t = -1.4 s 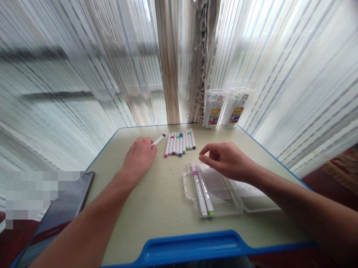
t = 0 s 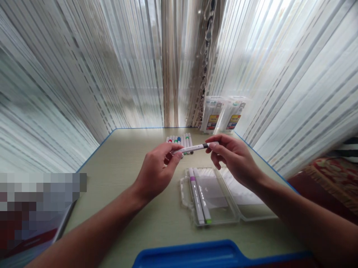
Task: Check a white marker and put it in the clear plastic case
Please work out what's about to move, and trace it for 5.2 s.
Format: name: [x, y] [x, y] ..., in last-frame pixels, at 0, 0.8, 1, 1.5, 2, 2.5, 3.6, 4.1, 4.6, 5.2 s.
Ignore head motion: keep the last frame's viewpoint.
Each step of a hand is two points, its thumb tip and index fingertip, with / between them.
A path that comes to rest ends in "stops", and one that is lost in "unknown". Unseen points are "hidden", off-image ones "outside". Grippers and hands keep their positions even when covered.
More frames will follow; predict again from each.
white marker with black band: [195, 148] [200, 155] [201, 160] [202, 166] [190, 142] [190, 140] [189, 138] stops
left hand: [183, 154]/[184, 150] [197, 173]/[201, 170] [204, 180]/[204, 181] [190, 154]/[191, 152] [173, 142]/[173, 139] [167, 139]/[170, 139] [168, 140]/[168, 136] [175, 143]/[171, 135] stops
right hand: [208, 144]/[207, 144] [205, 150]/[204, 139] [200, 163]/[195, 157] [198, 165]/[189, 171] [208, 145]/[203, 143] [215, 140]/[209, 139] [214, 140]/[212, 136] [216, 139]/[214, 133] stops

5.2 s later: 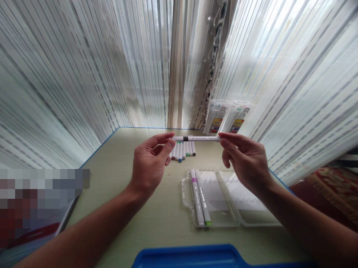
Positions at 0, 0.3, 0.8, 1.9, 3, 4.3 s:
white marker with black band: [196, 138] [196, 140] [197, 141] [196, 140] [196, 143] [194, 148]
left hand: [178, 143]/[176, 134] [178, 143]/[175, 135] [177, 141]/[176, 139] [180, 143]/[177, 139] [179, 143]/[180, 142] [187, 151]/[186, 146]
right hand: [221, 142]/[219, 135] [222, 141]/[219, 137] [219, 142]/[217, 137] [220, 142]/[219, 136] [220, 144]/[218, 138] [217, 146]/[213, 145]

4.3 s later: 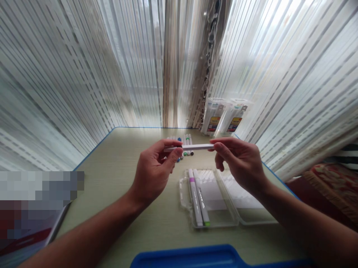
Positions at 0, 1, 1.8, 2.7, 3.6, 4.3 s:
white marker with black band: [191, 147] [193, 144] [193, 143] [194, 145] [194, 157] [197, 159]
left hand: [184, 151]/[183, 146] [175, 142]/[179, 145] [179, 146]/[176, 142] [181, 147]/[178, 146] [190, 161]/[192, 150] [195, 167]/[196, 157]
right hand: [215, 145]/[211, 144] [214, 145]/[212, 140] [214, 145]/[211, 141] [212, 148]/[210, 141] [199, 165]/[202, 160] [198, 166]/[202, 161]

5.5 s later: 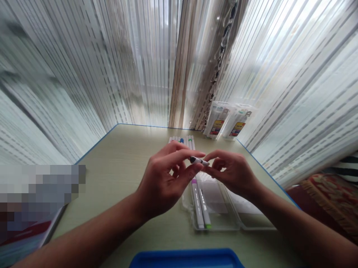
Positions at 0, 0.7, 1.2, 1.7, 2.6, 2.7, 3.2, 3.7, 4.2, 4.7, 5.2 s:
white marker with black band: [201, 162] [201, 161] [203, 161] [205, 161] [182, 150] [180, 149] [176, 152] [176, 153] [175, 153] [177, 157] [199, 167]
left hand: [199, 169]/[207, 156] [198, 166]/[203, 154] [199, 167]/[200, 155] [199, 167]/[198, 156] [169, 137]/[167, 140] [169, 139]/[167, 141] [169, 138]/[171, 141] [169, 139]/[172, 142] [171, 142]/[175, 143] [175, 143]/[179, 145] [193, 150]/[185, 151]
right hand: [201, 169]/[204, 165] [200, 170]/[201, 167] [200, 171]/[203, 168] [201, 170]/[205, 168] [203, 175]/[201, 161] [203, 173]/[201, 163] [206, 169]/[202, 167] [205, 169]/[201, 168] [205, 170]/[202, 170] [204, 171]/[201, 171] [203, 174]/[197, 167]

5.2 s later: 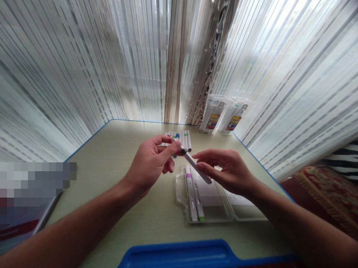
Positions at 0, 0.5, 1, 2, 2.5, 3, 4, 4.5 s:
white marker with black band: [192, 162] [194, 163] [203, 173] [202, 192] [205, 192] [205, 194] [205, 198] [205, 198]
left hand: [185, 144]/[178, 146] [183, 141]/[182, 150] [193, 155]/[193, 154] [196, 205]/[208, 204] [200, 225]/[218, 211] [206, 234]/[218, 218] [205, 225]/[217, 210] [205, 223]/[217, 210]
right hand: [196, 169]/[190, 162] [197, 172]/[191, 161] [198, 170]/[193, 144] [193, 169]/[196, 165] [196, 168]/[196, 166] [197, 169]/[197, 169] [195, 174]/[195, 172] [196, 176]/[194, 172]

